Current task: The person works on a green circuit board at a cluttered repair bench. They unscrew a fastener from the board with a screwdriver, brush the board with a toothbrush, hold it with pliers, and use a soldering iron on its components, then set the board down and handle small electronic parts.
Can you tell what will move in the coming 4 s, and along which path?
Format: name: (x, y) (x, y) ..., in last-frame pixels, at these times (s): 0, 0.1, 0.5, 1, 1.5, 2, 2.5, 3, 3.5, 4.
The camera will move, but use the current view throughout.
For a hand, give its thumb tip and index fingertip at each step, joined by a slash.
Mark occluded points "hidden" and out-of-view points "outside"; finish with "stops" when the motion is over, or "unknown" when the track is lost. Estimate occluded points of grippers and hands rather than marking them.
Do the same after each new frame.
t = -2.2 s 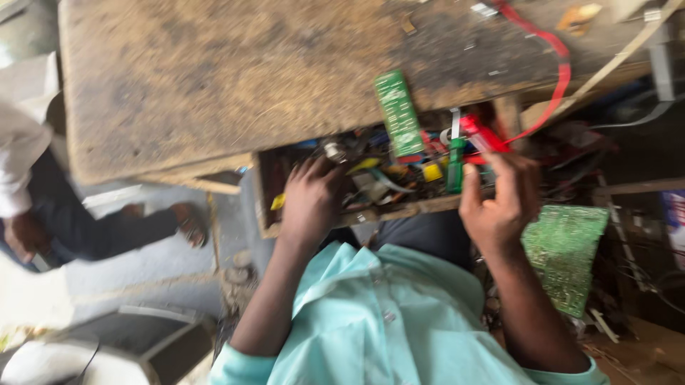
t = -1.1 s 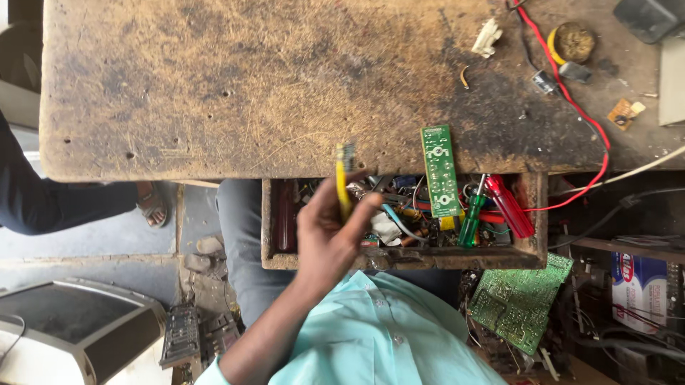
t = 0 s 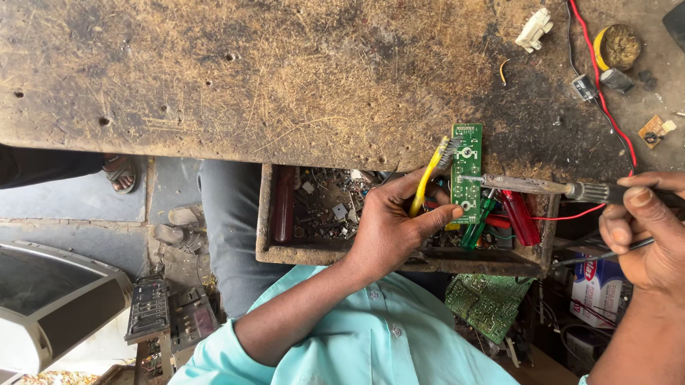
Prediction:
yellow toothbrush: (420, 197) (422, 194) (426, 194) (426, 194) (418, 182) (435, 152) (439, 161) (475, 195) (396, 188) (420, 190)
soldering iron: (578, 191) (576, 191) (580, 176) (576, 179) (555, 178) (537, 178) (530, 178) (636, 161) (571, 192) (563, 195)
left hand: (456, 212)/(450, 170) (458, 213)/(453, 168) (459, 213)/(455, 174) (459, 213)/(457, 179) (415, 205)/(399, 144) (427, 214)/(420, 155) (417, 233)/(423, 167) (432, 230)/(454, 171) (401, 208)/(405, 173) (422, 204)/(429, 176)
right hand: (641, 197)/(635, 198) (641, 195)/(633, 196) (631, 176)/(632, 173) (620, 183)/(618, 175) (596, 185)/(601, 182) (575, 189)/(578, 180) (571, 190)/(574, 184) (648, 216)/(642, 215) (632, 207)/(624, 209) (624, 206)/(620, 202)

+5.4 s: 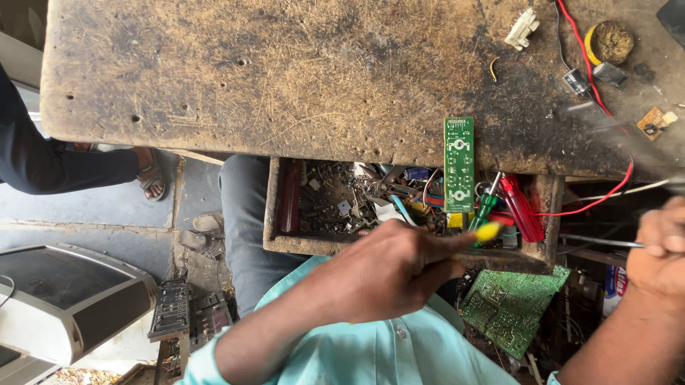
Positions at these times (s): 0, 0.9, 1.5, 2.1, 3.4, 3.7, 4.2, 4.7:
yellow toothbrush: (478, 235) (412, 202) (425, 197) (432, 196) (431, 196) (424, 183) (451, 161) (450, 165)
soldering iron: (648, 160) (576, 194) (571, 195) (566, 195) (560, 198) (554, 198) (550, 198) (657, 166)
left hand: (446, 225)/(450, 170) (452, 224)/(428, 181) (457, 217)/(438, 180) (456, 218)/(448, 192) (441, 212)/(434, 177) (426, 211)/(418, 155) (426, 229)/(432, 168) (421, 234)/(439, 168)
right hand: outside (640, 203)/(636, 202) (631, 200)/(628, 198) (622, 205)/(621, 200) (597, 208)/(602, 206) (589, 206)/(596, 208) (584, 204)/(592, 207) outside/(669, 250)

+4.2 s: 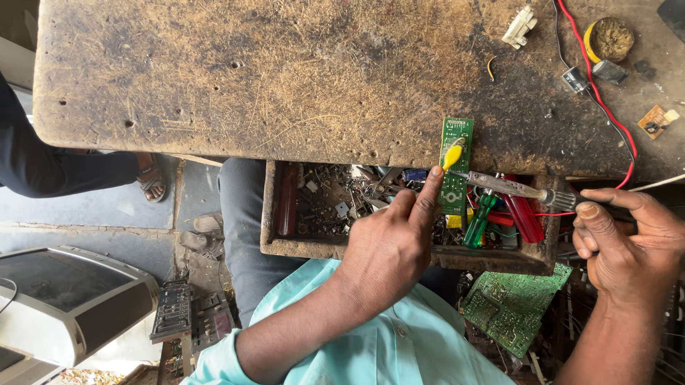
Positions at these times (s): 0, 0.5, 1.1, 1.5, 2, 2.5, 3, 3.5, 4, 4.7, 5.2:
yellow toothbrush: (448, 161) (448, 166) (394, 203) (424, 198) (419, 198) (416, 181) (447, 161) (462, 203) (400, 211) (428, 199) (428, 198)
soldering iron: (549, 197) (658, 163) (576, 200) (572, 201) (563, 198) (554, 198) (544, 197) (647, 197) (571, 205) (566, 206) (563, 206)
left hand: (424, 230)/(430, 169) (419, 235)/(437, 169) (432, 226)/(416, 203) (467, 220)/(440, 190) (452, 220)/(433, 188) (422, 208)/(405, 155) (427, 227)/(433, 170) (430, 235)/(459, 174) (429, 235)/(421, 217) (454, 220)/(452, 196) (455, 222)/(451, 194)
right hand: (584, 203)/(592, 206) outside/(670, 248) (639, 212)/(633, 212) (632, 212)/(628, 212) (609, 209)/(613, 203) (593, 205)/(598, 207) (583, 208)/(585, 206) outside/(669, 240) (633, 217)/(625, 216) (622, 214)/(616, 212) (616, 218)/(615, 213)

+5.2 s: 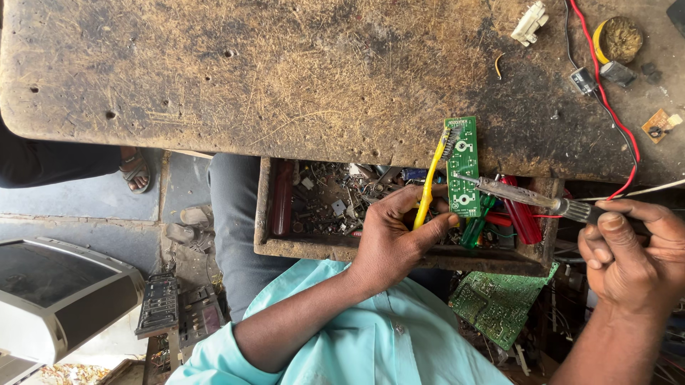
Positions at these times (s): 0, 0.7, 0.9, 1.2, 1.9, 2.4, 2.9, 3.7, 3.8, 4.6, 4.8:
yellow toothbrush: (426, 197) (427, 197) (425, 198) (420, 184) (445, 163) (454, 186) (420, 225) (414, 197) (413, 198) (439, 158) (444, 161)
soldering iron: (560, 206) (560, 203) (559, 203) (549, 201) (537, 202) (644, 204) (568, 208) (557, 204) (560, 202) (544, 201) (543, 202)
left hand: (453, 222)/(449, 193) (455, 219)/(449, 192) (448, 219)/(440, 195) (428, 213)/(404, 159) (419, 228)/(436, 169) (435, 230)/(460, 186) (408, 251)/(420, 214) (452, 216)/(436, 197) (452, 215)/(436, 198) (423, 215)/(425, 163) (425, 218)/(430, 164)
right hand: (612, 219)/(611, 214) (601, 217)/(611, 214) (601, 218)/(613, 207) (588, 213)/(597, 207) (575, 216)/(583, 208) (670, 243)/(650, 259) (627, 226)/(621, 225) (612, 218)/(609, 213) (611, 215)/(609, 209) (590, 212)/(592, 207) (587, 213)/(590, 210)

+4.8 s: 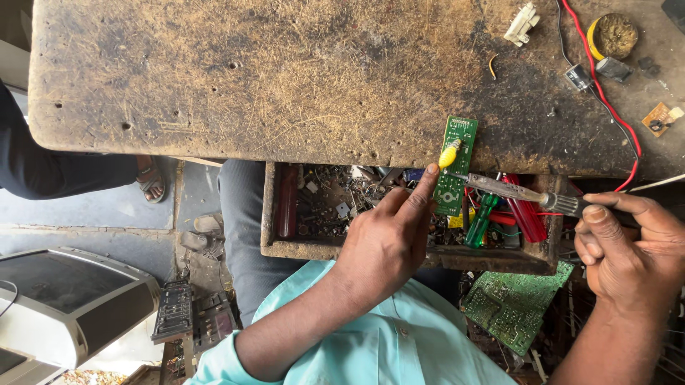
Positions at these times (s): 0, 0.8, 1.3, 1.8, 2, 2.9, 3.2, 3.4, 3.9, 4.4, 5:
yellow toothbrush: (444, 161) (462, 259) (417, 205) (421, 200) (422, 201) (474, 176) (463, 179) (447, 282) (416, 214) (417, 203) (407, 202)
soldering iron: (548, 201) (605, 202) (571, 200) (569, 197) (569, 196) (674, 171) (625, 193) (596, 198) (579, 201) (570, 191) (562, 191)
left hand: (428, 218)/(430, 165) (427, 275)/(465, 246) (456, 227)/(437, 196) (457, 218)/(439, 187) (457, 220)/(438, 182) (428, 243)/(453, 167) (433, 242)/(463, 183) (435, 292)/(471, 261) (449, 237)/(438, 192) (453, 214)/(433, 191) (436, 212)/(413, 178)
right hand: (593, 210)/(596, 208) (669, 220)/(656, 222) (635, 209)/(628, 210) (620, 209)/(624, 202) (615, 207)/(620, 202) outside/(675, 247) (680, 223)/(667, 227) (660, 213)/(654, 218) (643, 211)/(639, 209) (621, 202)/(627, 195) (603, 201)/(611, 195)

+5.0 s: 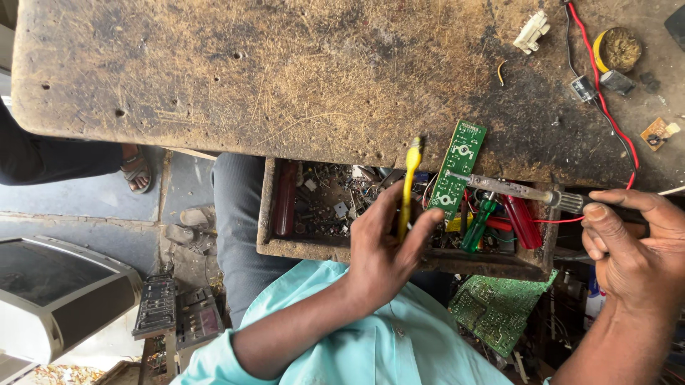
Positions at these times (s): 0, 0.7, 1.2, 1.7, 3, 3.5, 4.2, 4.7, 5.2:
yellow toothbrush: (406, 204) (445, 162) (441, 177) (397, 203) (411, 200) (424, 181) (445, 169) (439, 181) (416, 239)
soldering iron: (555, 199) (535, 202) (640, 207) (557, 215) (545, 222) (537, 217) (529, 217) (639, 222) (561, 221)
left hand: (434, 215)/(413, 180) (425, 225)/(434, 164) (396, 226)/(441, 160) (422, 215)/(411, 174) (441, 219)/(428, 173) (424, 212)/(418, 162) (405, 229)/(431, 171) (394, 208)/(432, 164) (396, 259)/(416, 228)
right hand: (595, 211)/(602, 205) (572, 216)/(579, 212) (668, 248)/(649, 268) (613, 227)/(611, 230) (577, 236)/(584, 231) (571, 232)/(576, 227) (562, 228)/(564, 226) (660, 277)/(635, 276) (611, 241)/(609, 240)

